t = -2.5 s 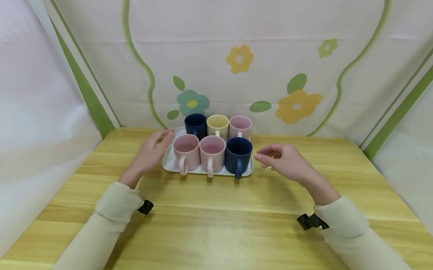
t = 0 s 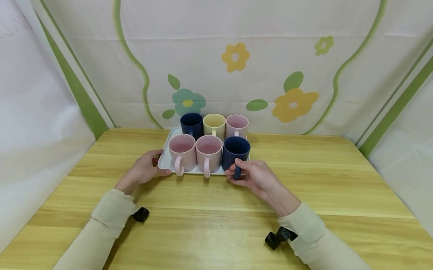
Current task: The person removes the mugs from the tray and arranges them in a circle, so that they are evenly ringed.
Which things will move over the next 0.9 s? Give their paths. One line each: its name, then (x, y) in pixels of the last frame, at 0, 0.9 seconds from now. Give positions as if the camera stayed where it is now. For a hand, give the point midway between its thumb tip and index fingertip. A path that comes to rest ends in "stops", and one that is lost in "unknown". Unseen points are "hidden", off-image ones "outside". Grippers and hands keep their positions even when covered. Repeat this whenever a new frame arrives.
dark blue mug: (235, 154) (248, 145)
right hand: (233, 166) (247, 155)

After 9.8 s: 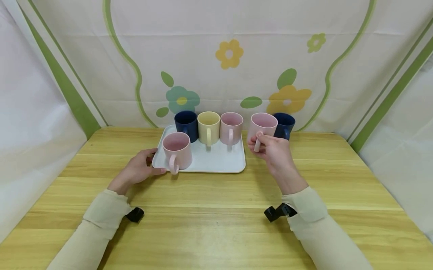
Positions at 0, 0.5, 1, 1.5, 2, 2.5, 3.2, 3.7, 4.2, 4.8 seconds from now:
right hand: (256, 134) (259, 138) (256, 140) (255, 142) (252, 140) (252, 140) (248, 138) (218, 147) (188, 162) (172, 166)

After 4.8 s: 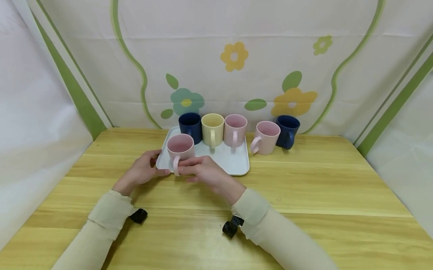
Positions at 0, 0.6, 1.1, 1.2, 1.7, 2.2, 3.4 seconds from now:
pink mug: (181, 151) (181, 151) (184, 152) (185, 152) (190, 153) (205, 151) (247, 145)
right hand: (175, 168) (170, 166) (180, 160) (182, 159) (189, 156) (204, 154) (255, 152)

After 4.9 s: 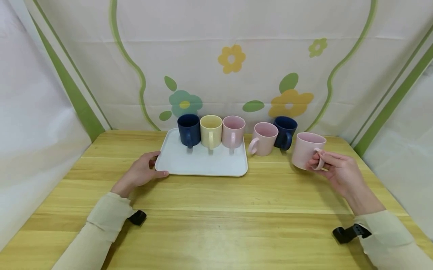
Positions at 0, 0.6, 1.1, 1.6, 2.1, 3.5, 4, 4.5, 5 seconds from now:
pink mug: (308, 151) (309, 150) (308, 147) (306, 141) stops
right hand: (318, 155) (322, 156) (323, 154) (320, 146) (321, 144) (295, 122) (250, 130) (236, 136) (231, 140)

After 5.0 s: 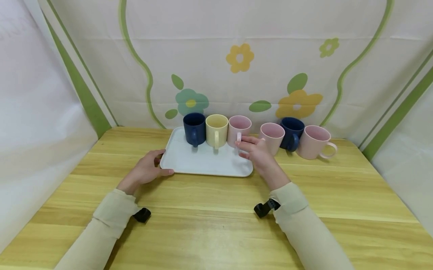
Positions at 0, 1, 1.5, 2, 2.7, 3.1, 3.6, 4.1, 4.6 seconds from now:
pink mug: (239, 131) (237, 141) (237, 142) (238, 142) (237, 142) (238, 142) (237, 142) (248, 141) (264, 147)
right hand: (237, 140) (234, 151) (234, 151) (233, 151) (232, 151) (235, 150) (238, 151) (250, 152) (272, 162)

